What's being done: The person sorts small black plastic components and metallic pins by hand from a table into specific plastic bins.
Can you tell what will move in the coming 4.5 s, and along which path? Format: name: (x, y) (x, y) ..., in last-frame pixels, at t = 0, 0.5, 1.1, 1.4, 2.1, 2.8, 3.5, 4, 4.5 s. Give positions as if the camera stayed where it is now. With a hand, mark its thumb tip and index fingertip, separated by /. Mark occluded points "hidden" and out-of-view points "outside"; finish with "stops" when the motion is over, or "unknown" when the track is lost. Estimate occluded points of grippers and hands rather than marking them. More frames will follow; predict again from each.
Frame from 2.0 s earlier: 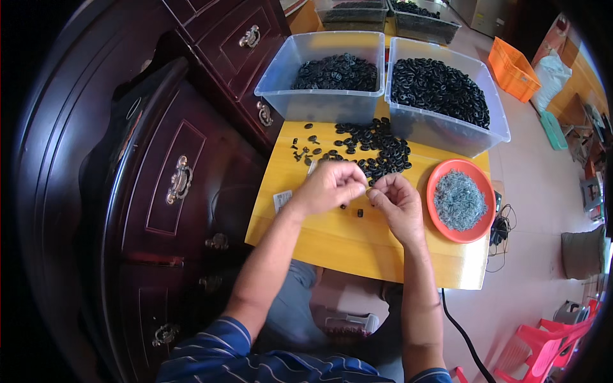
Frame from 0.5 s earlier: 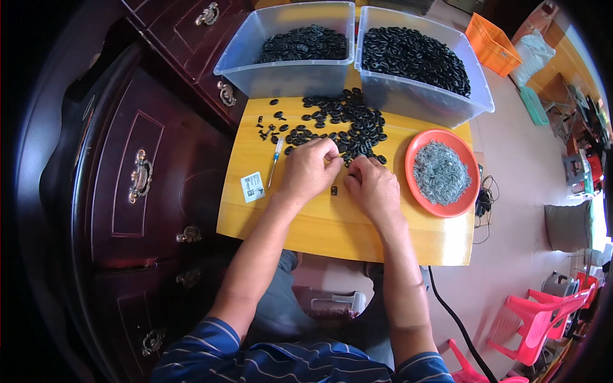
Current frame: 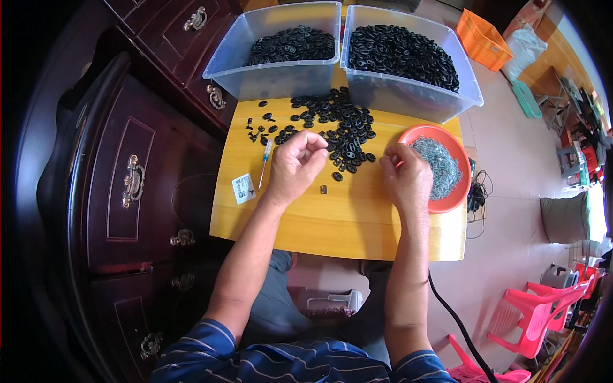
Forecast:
small metal pins: (328, 148) (333, 155) (329, 155) (331, 162) (341, 166) (337, 163) (333, 161) stops
left hand: (323, 154)/(323, 150) (329, 159)/(330, 154) (324, 161)/(324, 157) (327, 163)/(324, 162) (338, 169)/(336, 166) (322, 158)/(331, 157) (329, 163)/(335, 158) stops
right hand: (387, 161)/(391, 157) (418, 166)/(420, 158) (418, 166)/(423, 163) (421, 166)/(423, 165) (421, 157)/(422, 157) (423, 156)/(426, 155) (417, 157)/(421, 156) (417, 159)/(420, 157) (422, 161)/(423, 157)

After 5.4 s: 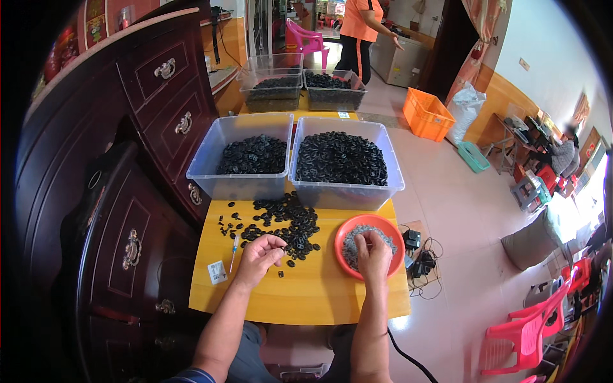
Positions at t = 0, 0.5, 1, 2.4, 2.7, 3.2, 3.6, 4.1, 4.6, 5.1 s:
right hand: (361, 236)/(365, 237) (339, 233)/(339, 234) (335, 242)/(334, 241) (301, 257)/(303, 253) (298, 254)/(302, 253) (297, 252)/(300, 256) (297, 252)/(299, 255) (297, 251)/(301, 252) (294, 246)/(296, 254) (294, 249)/(296, 253)

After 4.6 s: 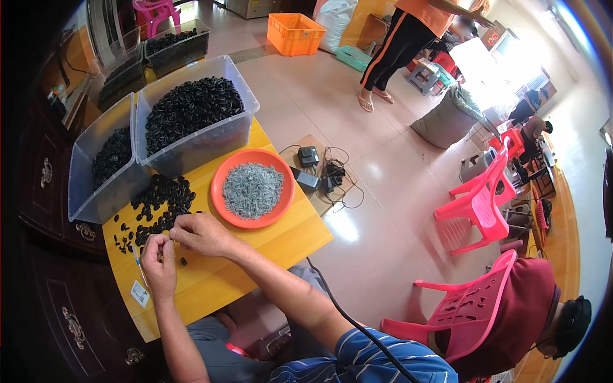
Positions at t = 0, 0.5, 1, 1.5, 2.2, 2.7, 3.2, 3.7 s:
small metal pins: (170, 237) (172, 236) hidden hidden hidden (182, 222) stops
left hand: (169, 240)/(170, 244) (169, 241)/(169, 242) (235, 247)/(230, 214) (405, 257)/(417, 197) (288, 233)/(297, 204) (173, 229)/(169, 220) (176, 232)/(173, 224) (171, 228)/(169, 227)
right hand: (174, 232)/(182, 237) (176, 234)/(182, 236) (187, 211)/(189, 214) (186, 210)/(188, 212) (206, 200)/(206, 202) (191, 215)/(193, 218) (187, 221)/(190, 228) (191, 228)/(193, 229)

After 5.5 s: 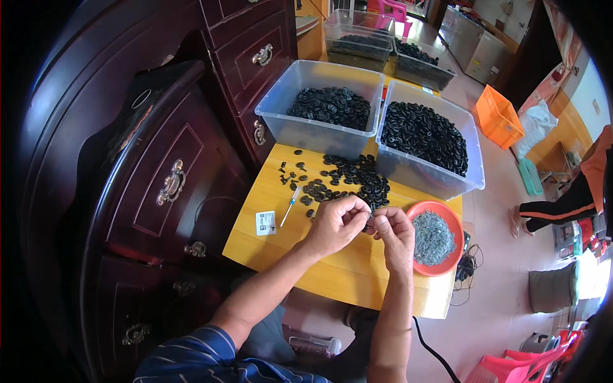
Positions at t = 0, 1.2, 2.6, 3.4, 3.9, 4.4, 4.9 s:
small metal pins: (371, 215) (357, 213) hidden hidden hidden hidden (353, 215)
left hand: (366, 213)/(365, 217) (353, 213)/(357, 212) (332, 200)/(333, 204) (331, 198)/(331, 199) (338, 207)/(340, 209) (339, 210)/(341, 209) (350, 215)/(352, 216)
right hand: (381, 217)/(380, 214) (364, 214)/(357, 218) (349, 222)/(357, 221) (396, 214)/(402, 216) (442, 223)/(447, 226) (447, 231)/(451, 231) (442, 234)/(445, 230)

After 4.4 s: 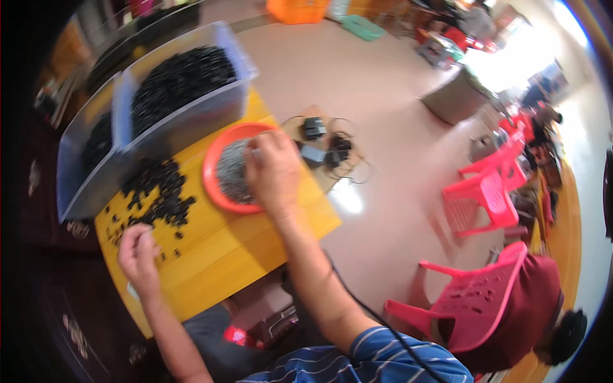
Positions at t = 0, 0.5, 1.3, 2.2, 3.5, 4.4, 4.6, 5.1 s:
left hand: (149, 230)/(151, 227) (157, 228)/(158, 227) (164, 228)/(164, 229) (167, 226)/(160, 226) (158, 227)/(153, 217) (158, 229)/(153, 219) stops
right hand: (260, 149)/(264, 145) (260, 154)/(260, 148) (169, 216)/(173, 225) (171, 211)/(174, 216) (172, 217)/(169, 214) (171, 222)/(168, 212) stops

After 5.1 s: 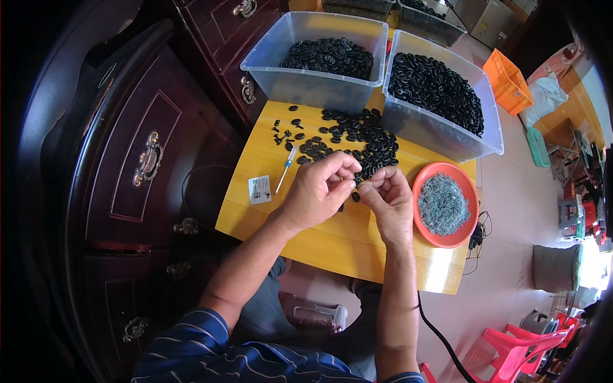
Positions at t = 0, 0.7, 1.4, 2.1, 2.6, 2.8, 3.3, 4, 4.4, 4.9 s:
small black oval plastic component: (355, 196) (355, 196) (359, 194) (357, 195) (357, 192) (355, 195) (356, 193) (371, 176) (370, 174) (368, 179)
small metal pins: (357, 183) (360, 186) (335, 157) (338, 160) (342, 163) (343, 163) (348, 163) (360, 173) stops
left hand: (351, 182)/(356, 171) (351, 187)/(361, 176) (333, 161)/(338, 156) (333, 164)/(336, 158) (338, 166)/(342, 161) (339, 166)/(342, 160) (345, 166)/(348, 159) (354, 174)/(358, 168) stops
right hand: (362, 188)/(374, 179) (362, 191)/(370, 183) (360, 197)/(364, 191) (357, 199)/(362, 192) (355, 197)/(360, 191) (354, 199)/(359, 192) (355, 189)/(364, 192) (375, 181)/(379, 174) (373, 180)/(375, 166) (377, 183)/(372, 171)

